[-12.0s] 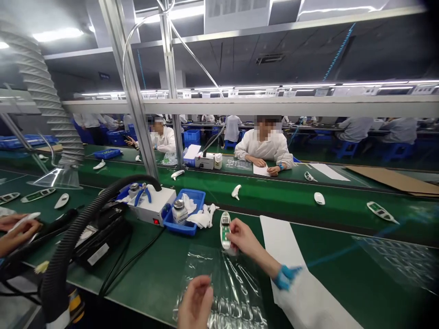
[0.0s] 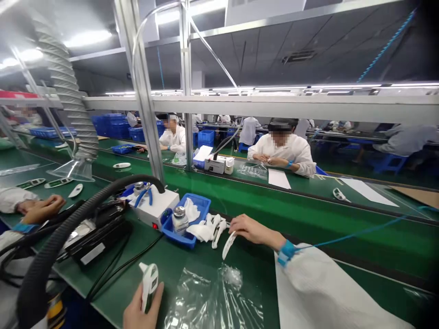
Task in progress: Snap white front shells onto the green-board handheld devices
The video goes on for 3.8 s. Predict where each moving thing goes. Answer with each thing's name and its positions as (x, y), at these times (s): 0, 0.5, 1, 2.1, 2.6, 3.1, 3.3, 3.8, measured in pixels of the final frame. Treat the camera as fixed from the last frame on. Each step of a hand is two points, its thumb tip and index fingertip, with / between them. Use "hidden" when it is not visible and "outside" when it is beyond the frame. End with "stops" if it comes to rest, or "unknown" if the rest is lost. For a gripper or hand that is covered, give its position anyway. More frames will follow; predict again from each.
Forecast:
white handheld device with green board: (149, 285) outside outside outside outside outside outside outside
white front shell: (229, 244) outside outside outside outside outside outside outside
right hand: (230, 232)/(228, 238) outside outside outside outside outside outside outside

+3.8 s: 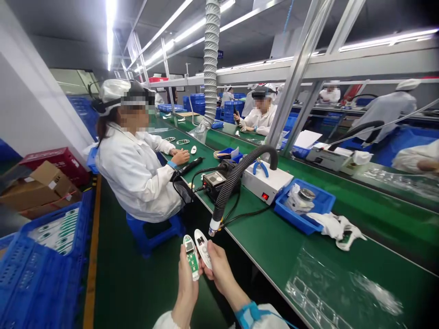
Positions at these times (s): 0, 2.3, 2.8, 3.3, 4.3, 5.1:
white handheld device with green board: (191, 258) hidden outside outside outside outside
white front shell: (203, 249) hidden outside outside outside outside
right hand: (209, 237)/(200, 252) outside outside outside outside outside

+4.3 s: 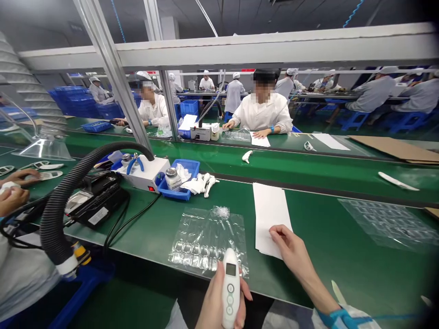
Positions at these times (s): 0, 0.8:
left hand: (220, 259)/(246, 273) (220, 261)/(240, 285)
right hand: (270, 232)/(270, 238) (235, 263)/(236, 277)

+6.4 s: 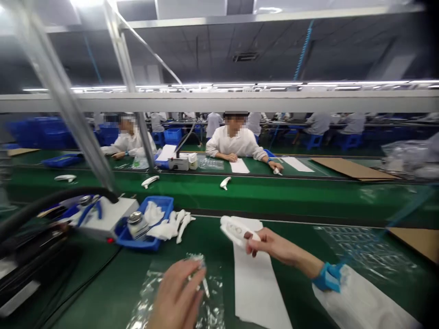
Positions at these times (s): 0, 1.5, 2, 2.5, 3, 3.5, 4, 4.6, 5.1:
white handheld device with green board: (239, 235) outside outside outside outside outside outside outside outside
white front shell: (240, 231) outside outside outside outside outside outside outside outside
right hand: (249, 242)/(249, 254) outside outside (196, 282)/(197, 288) outside outside outside outside outside

